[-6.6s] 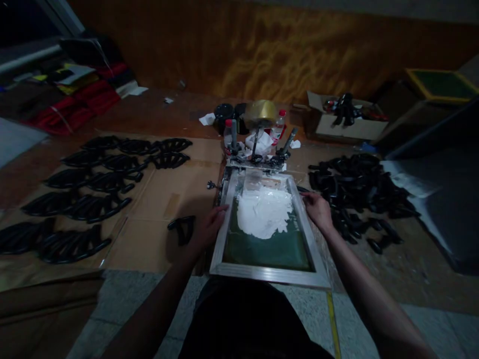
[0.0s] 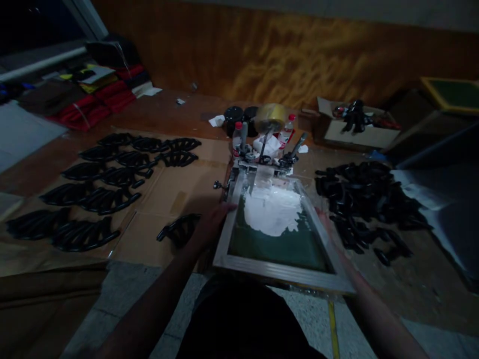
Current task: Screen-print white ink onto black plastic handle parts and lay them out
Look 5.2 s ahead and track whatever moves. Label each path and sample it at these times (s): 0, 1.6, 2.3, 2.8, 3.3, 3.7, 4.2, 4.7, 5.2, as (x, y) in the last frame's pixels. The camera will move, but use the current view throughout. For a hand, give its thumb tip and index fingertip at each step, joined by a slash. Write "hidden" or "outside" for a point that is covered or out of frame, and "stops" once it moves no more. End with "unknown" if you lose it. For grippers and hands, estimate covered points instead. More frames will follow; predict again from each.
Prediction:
aluminium screen-printing frame: (275, 225) (293, 190) (290, 178) stops
nested bunch of black handles: (180, 229) (180, 229) (181, 228) (182, 228) (183, 228) (185, 221) (172, 177) (162, 183) (167, 180)
black plastic handle: hidden hidden (337, 213) (283, 217) (262, 221) (267, 222) stops
left hand: (226, 203)/(236, 204) (228, 167)/(237, 171) unknown

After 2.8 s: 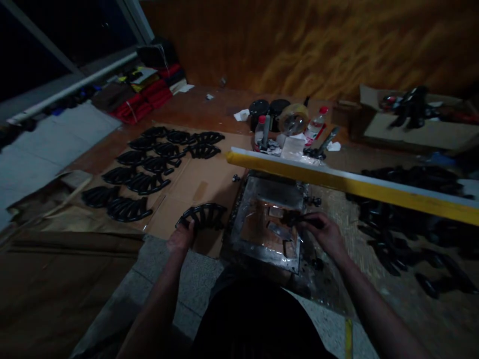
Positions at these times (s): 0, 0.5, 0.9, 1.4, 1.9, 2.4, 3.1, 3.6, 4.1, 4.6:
aluminium screen-printing frame: (326, 177) (326, 177) (326, 177) (326, 177) (326, 177) (326, 177) (326, 177) (326, 177) (326, 177) (288, 221)
nested bunch of black handles: (202, 215) (203, 215) (204, 209) (196, 168) (188, 173) (192, 170) (192, 169) stops
black plastic handle: (301, 218) (278, 220) (283, 221) (283, 221) (283, 221) (283, 221) (283, 221) (283, 221) hidden hidden
left hand: (194, 220)/(186, 224) (216, 222)/(207, 216) (211, 223)/(207, 212) (200, 181)/(202, 171) (189, 186)/(191, 176) (194, 183)/(199, 172) (195, 179)/(196, 170) (196, 179)/(192, 169) (209, 183)/(210, 181) (243, 194)/(249, 197)
right hand: (305, 221)/(305, 220) (279, 225)/(272, 220) (245, 228)/(237, 229) (205, 202)/(206, 195) (211, 201)/(207, 196) (212, 202)/(207, 196) (214, 203)/(208, 197) (210, 204)/(205, 197) (252, 227)/(253, 206) (336, 201)/(329, 195)

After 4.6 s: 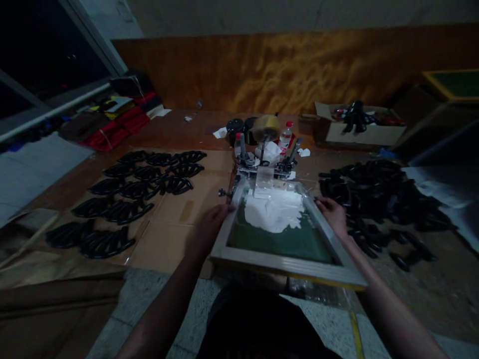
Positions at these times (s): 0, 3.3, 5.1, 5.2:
aluminium screen-printing frame: (275, 225) (279, 184) stops
handful of black plastic handles: hidden (390, 200) (334, 225) (328, 221)
right hand: (311, 199)/(306, 194) (382, 202)/(384, 196) (333, 225)/(333, 219) (330, 229)/(328, 226)

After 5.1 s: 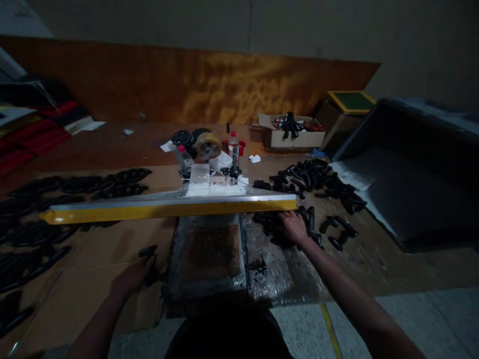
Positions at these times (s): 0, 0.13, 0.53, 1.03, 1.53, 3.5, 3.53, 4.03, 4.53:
aluminium screen-printing frame: (191, 202) (191, 202) (191, 202) (213, 243) (214, 243) (227, 188) (227, 188) (231, 185) (223, 244)
small ink squeegee: (199, 177) (199, 177) (199, 177) (199, 177) (195, 242) (200, 173) stops
black plastic handle: hidden (147, 255) (144, 257) (138, 262) stops
handful of black plastic handles: (281, 224) (276, 222) (268, 217) hidden hidden hidden hidden hidden hidden
black plastic handle: hidden (283, 229) (211, 245) hidden hidden (132, 265) (132, 265) (123, 269) (108, 275)
black plastic handle: hidden hidden hidden hidden hidden (257, 222) (258, 222) (198, 247) hidden
right hand: (281, 224)/(281, 218) (279, 228)/(279, 225) (220, 246)/(211, 245) (253, 216)/(257, 214) (215, 242)/(209, 243) (269, 223)/(264, 217) (269, 224)/(264, 218) (216, 248)/(208, 243) (253, 211)/(251, 206)

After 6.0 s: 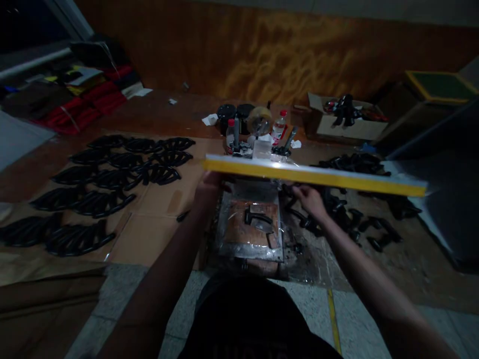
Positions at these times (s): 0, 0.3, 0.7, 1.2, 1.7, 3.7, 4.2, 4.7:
aluminium screen-printing frame: (288, 174) (289, 164) (289, 164) (289, 164) (270, 217) (290, 164) stops
black plastic handle: (257, 216) (257, 214) (234, 218) (206, 222) (180, 226) (180, 226) (180, 226) hidden
black plastic handle: hidden hidden (294, 206) (268, 212) hidden (247, 241) hidden hidden
black plastic handle: hidden hidden hidden hidden hidden hidden (316, 217) (285, 209)
right hand: (293, 189)/(291, 192) (258, 219)/(261, 218) (294, 212)/(291, 208) (271, 212)/(270, 209) (290, 204)/(286, 202) (248, 231)/(247, 230) (318, 218)/(311, 216) (291, 205)/(295, 209)

